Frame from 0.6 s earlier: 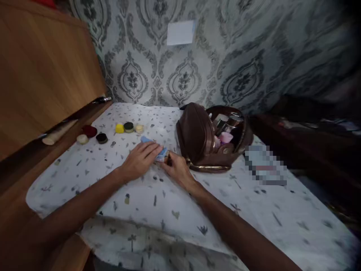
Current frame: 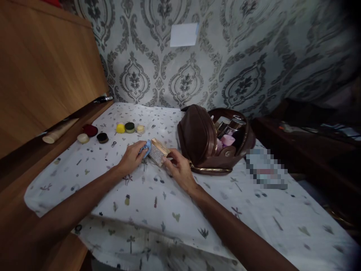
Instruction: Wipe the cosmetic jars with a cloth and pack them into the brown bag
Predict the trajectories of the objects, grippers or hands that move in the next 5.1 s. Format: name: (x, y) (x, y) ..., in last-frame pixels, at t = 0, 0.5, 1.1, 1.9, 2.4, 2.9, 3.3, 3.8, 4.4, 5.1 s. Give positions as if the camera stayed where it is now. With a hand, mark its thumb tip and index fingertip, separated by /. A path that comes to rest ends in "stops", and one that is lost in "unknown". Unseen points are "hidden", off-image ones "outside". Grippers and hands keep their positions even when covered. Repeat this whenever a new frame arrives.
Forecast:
gold square compact case: (157, 152) (161, 160) (160, 157) (165, 154) (162, 156) (165, 152) (165, 152) (163, 151) (159, 154) (160, 154)
light blue cloth: (147, 148) (150, 146) (155, 147) (159, 157) (149, 149) (151, 152) (164, 162) (147, 151) (143, 149) (147, 150)
left hand: (148, 147)/(148, 150) (154, 158)/(164, 152) (152, 152)/(157, 140) (154, 161)/(167, 160) (150, 153)/(158, 149) (151, 158)/(157, 156) (160, 166)/(166, 163) (151, 148)/(148, 149) (146, 140)/(145, 147) (150, 146)/(150, 147)
right hand: (163, 157)/(162, 154) (159, 162)/(159, 159) (157, 163)/(162, 143) (158, 169)/(163, 143) (160, 168)/(165, 145) (160, 162)/(172, 144) (158, 164)/(173, 143) (160, 163)/(173, 142) (162, 160)/(167, 137) (160, 159)/(160, 155)

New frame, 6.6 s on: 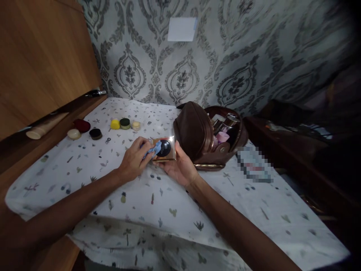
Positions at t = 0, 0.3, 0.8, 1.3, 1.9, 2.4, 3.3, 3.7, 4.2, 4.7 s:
gold square compact case: (164, 149) (160, 148) (158, 156) (163, 154) (251, 127) (237, 99) (213, 97) (209, 99) (209, 98) (198, 104)
light blue cloth: (153, 149) (161, 157) (147, 148) (147, 142) (169, 125) (187, 111) (186, 111) (185, 112) (184, 113) (179, 113)
brown leather cosmetic bag: (210, 138) (210, 138) (210, 138) (210, 138) (200, 143) (210, 140) stops
left hand: (152, 151)/(154, 151) (160, 161)/(161, 158) (149, 147)/(148, 146) (152, 139)/(152, 135) (197, 109)/(206, 110) (192, 107)/(196, 107) (192, 107)/(194, 107) (190, 109)/(195, 107) (190, 109)/(194, 107) (185, 110)/(194, 106)
right hand: (174, 139)/(159, 144) (167, 140)/(158, 147) (161, 153)/(154, 154) (169, 147)/(163, 152) (269, 116)/(251, 129) (243, 95)/(244, 84) (206, 105)/(210, 97) (205, 108)/(207, 99) (205, 108)/(208, 96) (197, 112)/(199, 99)

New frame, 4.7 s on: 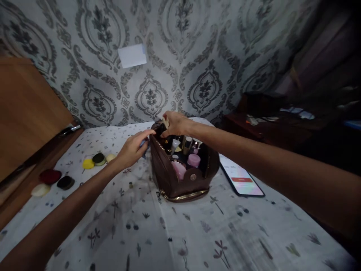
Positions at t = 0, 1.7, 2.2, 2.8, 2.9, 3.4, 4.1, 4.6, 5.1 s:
gold square compact case: (164, 126) hidden (167, 140) (167, 140) (167, 140) hidden hidden hidden hidden
light blue cloth: (143, 145) (148, 143) (147, 145) (146, 144) (145, 145) (152, 137) hidden hidden hidden
pink makeup puff: (179, 170) (179, 170) (179, 170) (181, 172) (181, 172) (182, 173) (182, 116) hidden hidden
left hand: (148, 141)/(158, 132) (152, 144)/(159, 132) (150, 144)/(158, 132) (147, 138)/(158, 132) (147, 136)/(158, 133) (168, 143)/(167, 140) (166, 153)/(170, 135) (162, 151)/(163, 139) (162, 152)/(161, 140)

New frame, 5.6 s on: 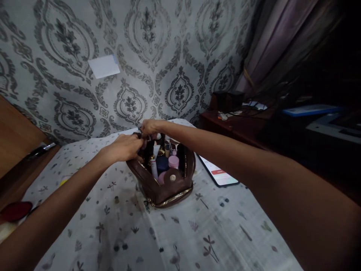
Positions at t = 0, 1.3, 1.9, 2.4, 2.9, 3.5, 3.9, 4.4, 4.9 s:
gold square compact case: hidden hidden hidden (157, 111) (213, 157) (217, 167) (219, 168) (223, 169) (223, 169)
light blue cloth: hidden hidden hidden (148, 119) (147, 149) (158, 137) (158, 143) (158, 151) (158, 159)
right hand: (144, 144)/(144, 140) (143, 145)/(143, 143) (153, 145)/(148, 145) (148, 131)/(151, 123) (213, 162)/(204, 157) (216, 174)/(211, 162) (218, 174)/(211, 164) (222, 174)/(212, 165) (222, 176)/(214, 169)

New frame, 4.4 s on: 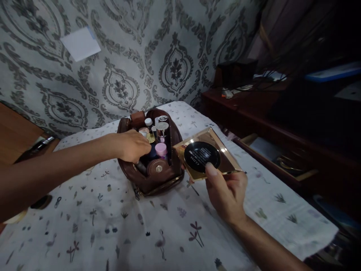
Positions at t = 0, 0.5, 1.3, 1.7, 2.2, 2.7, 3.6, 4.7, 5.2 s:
light blue cloth: (143, 139) (144, 147) (139, 150) (134, 149) hidden hidden (140, 152) (149, 147) (138, 146)
left hand: (135, 159)/(139, 158) (137, 153)/(144, 150) (135, 155)/(149, 152) (131, 153)/(136, 152) (133, 159)/(135, 158) unknown
right hand: (204, 161)/(197, 151) (206, 162)/(199, 155) (206, 163)/(201, 151) (205, 163)/(200, 153) (206, 163)/(200, 149) (206, 163)/(197, 150) (207, 163)/(198, 148) (205, 163)/(197, 144) (206, 164)/(197, 155)

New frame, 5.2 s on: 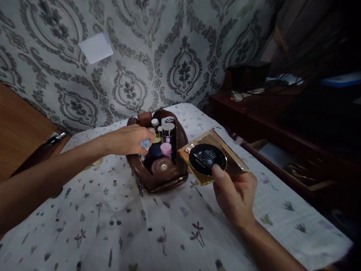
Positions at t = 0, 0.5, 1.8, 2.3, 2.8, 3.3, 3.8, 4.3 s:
gold square compact case: (211, 157) (211, 158) (216, 160) (195, 148) (146, 147) (144, 147) (145, 152) hidden
light blue cloth: (146, 144) (145, 141) (135, 149) (130, 152) (129, 151) (126, 151) stops
left hand: (146, 151)/(148, 147) (148, 148)/(148, 145) (146, 186)/(163, 181) (143, 190)/(160, 178) (136, 182)/(150, 179) (133, 182)/(142, 181) (132, 181)/(140, 182) (130, 179)/(141, 182)
right hand: (211, 164)/(203, 155) (210, 164)/(203, 154) (213, 167)/(208, 149) (187, 160)/(187, 145) (146, 153)/(144, 136) (145, 154)/(141, 141) (148, 168)/(138, 156) (149, 176)/(146, 169)

